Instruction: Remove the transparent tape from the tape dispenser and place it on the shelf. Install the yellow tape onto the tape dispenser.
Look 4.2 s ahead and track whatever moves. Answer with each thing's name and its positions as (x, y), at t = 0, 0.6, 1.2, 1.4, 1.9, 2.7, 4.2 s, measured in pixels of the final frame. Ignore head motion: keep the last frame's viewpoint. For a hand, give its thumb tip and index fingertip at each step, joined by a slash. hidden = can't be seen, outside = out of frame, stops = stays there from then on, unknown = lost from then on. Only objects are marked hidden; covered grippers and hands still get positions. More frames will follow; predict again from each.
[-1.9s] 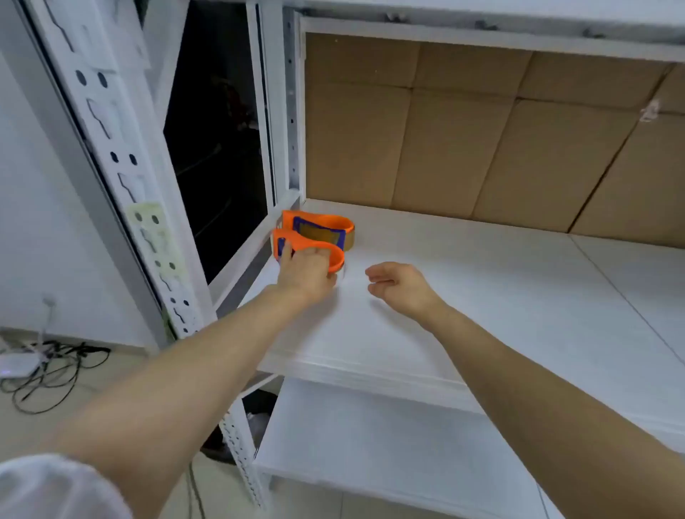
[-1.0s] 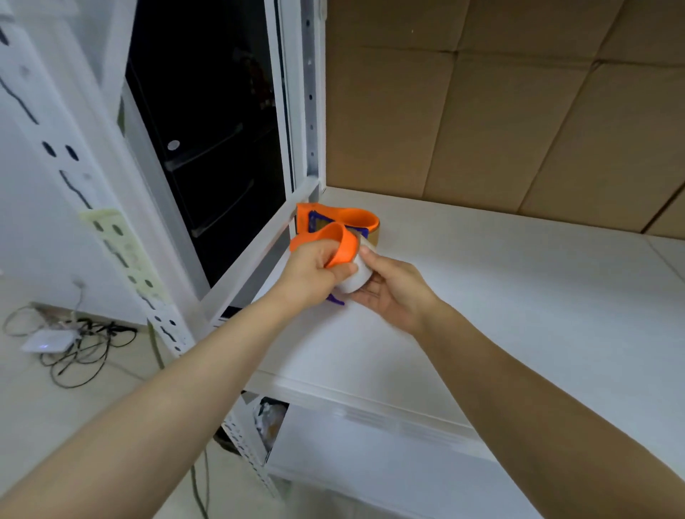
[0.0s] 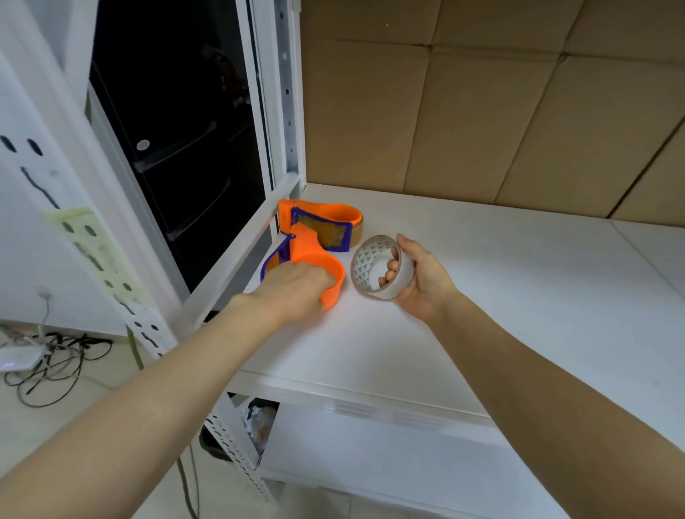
transparent tape roll: (381, 268) (463, 272) outside outside outside outside hidden
left hand: (319, 293)/(321, 294) (488, 315)/(449, 222) outside outside outside outside outside
right hand: (392, 241)/(384, 249) (485, 250)/(471, 262) outside outside outside outside outside

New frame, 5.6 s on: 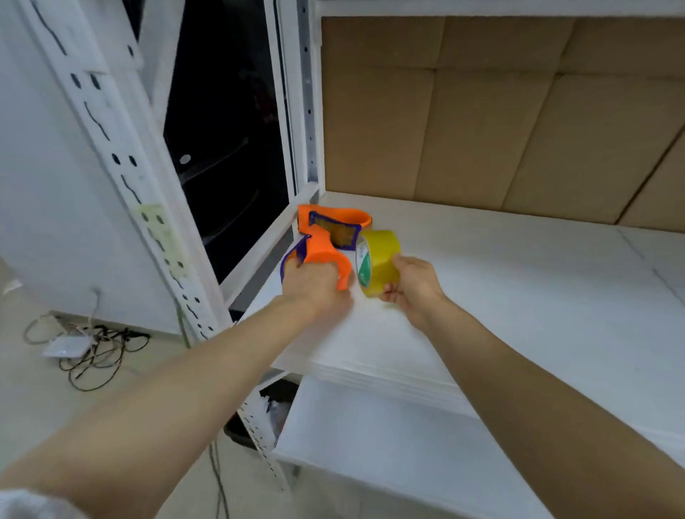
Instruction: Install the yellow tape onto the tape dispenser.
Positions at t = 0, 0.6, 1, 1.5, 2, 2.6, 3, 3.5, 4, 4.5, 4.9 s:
orange and blue tape dispenser: (319, 259) (303, 259) (308, 279) (309, 288) (317, 299) (320, 302) (323, 302) (313, 311) (323, 298) (323, 290) (325, 284)
yellow tape roll with green-printed core: (378, 263) (388, 278) (382, 282) (378, 300) (379, 287) (386, 285) (363, 295) (326, 307) (330, 321) (328, 314) (330, 309)
left hand: (345, 288)/(343, 283) (299, 229)/(303, 230) (330, 308)/(290, 264) (313, 289)/(308, 297) (330, 341)/(294, 282) (334, 336)/(307, 277) (339, 319)/(320, 266) (309, 285)/(328, 287) (332, 316)/(345, 303) (332, 302)/(346, 301) (333, 307)/(349, 298)
right hand: (393, 256)/(388, 260) (417, 254)/(410, 284) (412, 259)/(405, 287) (424, 289)/(417, 308) (424, 283)/(406, 286) (431, 278)/(414, 283) (385, 263)/(386, 283) (350, 299)/(342, 291) (359, 289)/(340, 302) (346, 322)/(342, 306) (355, 286)/(342, 286)

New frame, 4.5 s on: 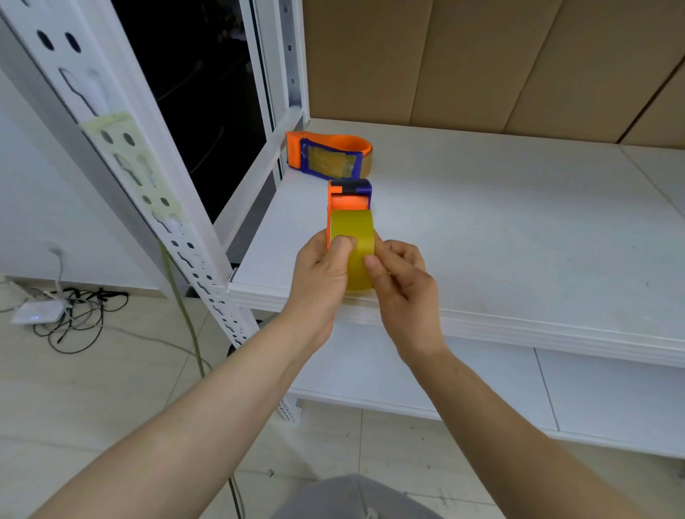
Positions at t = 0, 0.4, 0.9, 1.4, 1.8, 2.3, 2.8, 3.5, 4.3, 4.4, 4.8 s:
orange and blue tape dispenser: (348, 222) (347, 216) (352, 212) (347, 210) (349, 210) (350, 210) (357, 206) (356, 206) (357, 203) (353, 203) (349, 201)
left hand: (351, 237)/(367, 234) (352, 243)/(369, 231) (345, 230)/(360, 237) (349, 239)/(362, 233) (344, 219)/(352, 227) (354, 234)/(360, 229) (357, 245)/(363, 243) (339, 238)/(355, 236) (352, 251)/(358, 237) (342, 263)/(355, 243) (341, 266)/(360, 239)
right hand: (369, 257)/(360, 241) (376, 217)/(359, 218) (368, 241)/(361, 227) (364, 251)/(364, 227) (361, 272)/(358, 249) (363, 278)/(358, 260) (346, 256)/(341, 239) (337, 271)/(338, 252) (335, 269)/(336, 252) (335, 268)/(335, 252) (344, 234)/(341, 220)

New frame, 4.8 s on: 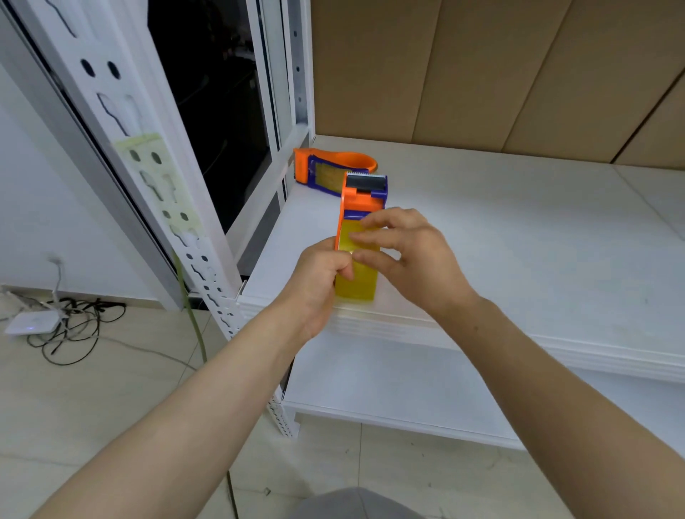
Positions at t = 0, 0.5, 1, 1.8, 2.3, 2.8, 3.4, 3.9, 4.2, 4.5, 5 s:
orange and blue tape dispenser: (361, 218) (355, 228) (364, 238) (370, 235) (375, 244) (367, 254) (368, 259) (372, 267) (374, 270) stops
yellow tape roll with green-printed core: (358, 260) (360, 260) (356, 267) (352, 265) (354, 271) (341, 271) (343, 276) (346, 275) stops
left hand: (353, 281)/(370, 254) (384, 275)/(378, 254) (368, 249)/(369, 261) (357, 245)/(362, 256) (355, 230)/(360, 261) (357, 228)/(352, 256) (373, 231)/(358, 228) (374, 227)/(386, 226) (379, 229)/(395, 247) (387, 232)/(398, 250) (391, 236)/(389, 253)
right hand: (356, 249)/(352, 236) (364, 225)/(362, 221) (378, 191)/(380, 191) (388, 178)/(388, 193) (400, 204)/(395, 183) (394, 190)/(396, 190) (382, 214)/(397, 209) (391, 227)/(397, 224) (400, 233)/(403, 232) (402, 242)/(408, 241) (396, 244)/(410, 244)

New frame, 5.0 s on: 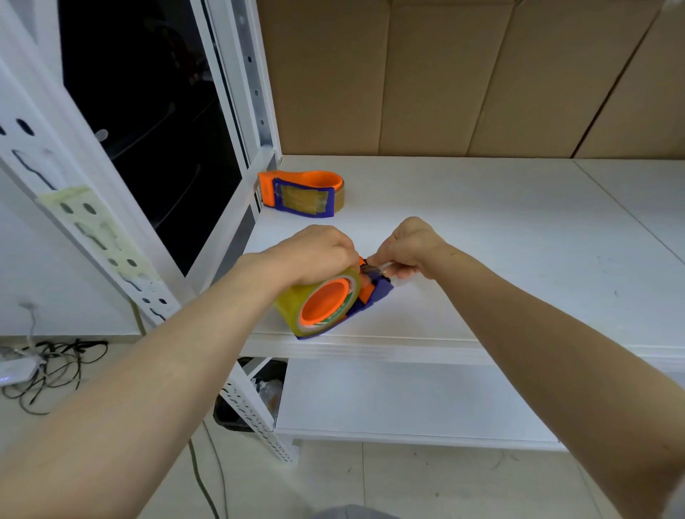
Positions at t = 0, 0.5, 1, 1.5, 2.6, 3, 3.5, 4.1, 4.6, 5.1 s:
orange and blue tape dispenser: (345, 294) (345, 295) (341, 295) (340, 297) (341, 294) (341, 298) (346, 293) (364, 267) (362, 265) (358, 265)
yellow tape roll with green-printed core: (319, 300) (318, 300) (316, 302) (315, 304) (309, 297) (311, 302) (315, 298) (342, 290) (340, 290) (336, 288)
left hand: (357, 257)/(357, 273) (350, 253)/(378, 269) (354, 277)/(350, 270) (363, 269)/(355, 246) (368, 280)/(333, 269) (365, 255)/(318, 274) (330, 258)/(326, 271) (341, 237)/(339, 264) (335, 233)/(334, 264) (325, 229)/(328, 261)
right hand: (365, 262)/(380, 259) (364, 253)/(373, 248) (370, 267)/(366, 248) (361, 260)/(362, 237) (377, 269)/(381, 259) (381, 258)/(380, 265) (391, 248)/(395, 266) (399, 192)/(395, 205) (402, 180)/(397, 192) (406, 184)/(403, 195)

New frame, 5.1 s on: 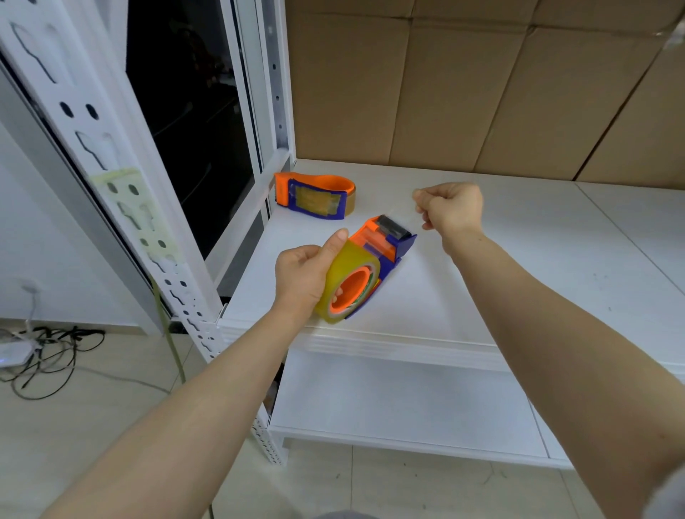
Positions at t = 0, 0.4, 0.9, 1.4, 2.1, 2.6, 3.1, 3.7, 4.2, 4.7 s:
orange and blue tape dispenser: (369, 263) (369, 263) (365, 262) (365, 261) (369, 261) (367, 260) (365, 260) (338, 232) (334, 223) (312, 241)
yellow tape roll with green-printed core: (347, 284) (346, 284) (343, 283) (345, 284) (348, 282) (346, 281) (346, 281) (325, 257) (332, 251) (312, 267)
left hand: (340, 227)/(341, 257) (336, 234)/(338, 262) (328, 235)/(330, 268) (330, 237)/(334, 268) (339, 232)/(343, 263) (334, 229)/(338, 260) (332, 229)/(335, 263) (286, 226)/(306, 239) (324, 216)/(312, 232) (293, 256)/(284, 265)
right hand: (417, 192)/(414, 202) (401, 231)/(410, 236) (376, 252)/(366, 248) (378, 200)/(382, 219) (385, 210)/(390, 220) (394, 217)/(386, 221) (389, 213)/(385, 220) (329, 269)/(337, 262) (349, 242)/(354, 248) (322, 250)/(338, 257)

